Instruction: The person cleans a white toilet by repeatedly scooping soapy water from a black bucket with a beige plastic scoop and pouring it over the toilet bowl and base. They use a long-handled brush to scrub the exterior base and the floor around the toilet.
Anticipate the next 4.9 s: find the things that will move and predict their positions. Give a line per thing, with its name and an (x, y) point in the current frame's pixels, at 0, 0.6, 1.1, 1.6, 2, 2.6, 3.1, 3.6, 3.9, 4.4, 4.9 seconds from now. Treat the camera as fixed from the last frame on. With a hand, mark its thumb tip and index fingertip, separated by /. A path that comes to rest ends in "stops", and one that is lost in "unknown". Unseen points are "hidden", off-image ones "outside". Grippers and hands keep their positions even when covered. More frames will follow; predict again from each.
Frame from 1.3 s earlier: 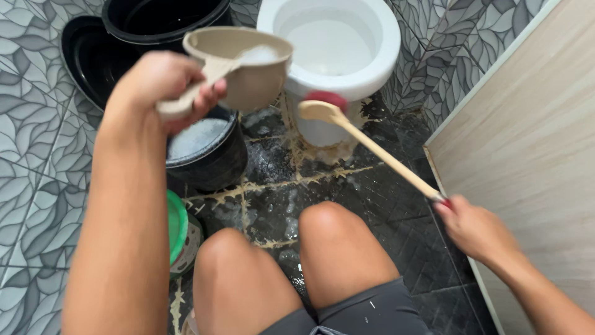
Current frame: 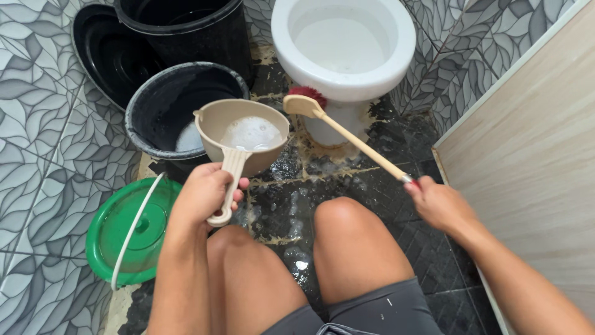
beige plastic water scoop: (241, 144) (230, 155) (240, 161) (232, 152) (222, 154) (223, 150) (230, 147) (227, 144) (224, 145) (225, 146) (230, 144)
long-handled brush with red bristles: (354, 140) (356, 146) (346, 136) (341, 118) (362, 135) (331, 118) (334, 119) (350, 126) (386, 142) (370, 139) (361, 133)
left hand: (229, 177)/(243, 171) (219, 193)/(234, 187) (227, 195)/(242, 188) (222, 187)/(237, 182) (211, 194)/(225, 187) (212, 188)/(227, 179) (221, 186)/(236, 178) (220, 184)/(235, 176) (215, 182)/(230, 173) (217, 185)/(232, 178) (220, 183)/(235, 175)
right hand: (410, 184)/(425, 191) (410, 195)/(420, 202) (407, 188)/(418, 195) (398, 174)/(410, 182) (421, 185)/(433, 196) (386, 166)/(399, 178) (395, 169)/(409, 179) (409, 177)/(420, 188) (449, 198)/(456, 204) (434, 194)/(444, 203) (421, 190)/(433, 202)

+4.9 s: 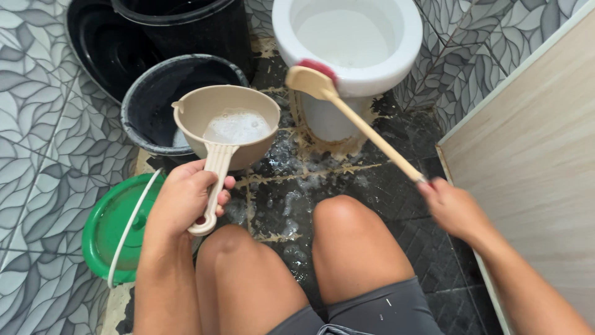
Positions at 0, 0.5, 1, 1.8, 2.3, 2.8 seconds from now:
long-handled brush with red bristles: (362, 126) (352, 121) (351, 126) (404, 141) (390, 141) (376, 159)
right hand: (423, 185)/(434, 197) (412, 174)/(425, 183) (412, 177)/(427, 185) (461, 196)/(474, 204) (443, 195)/(454, 206) (423, 209)/(435, 216)

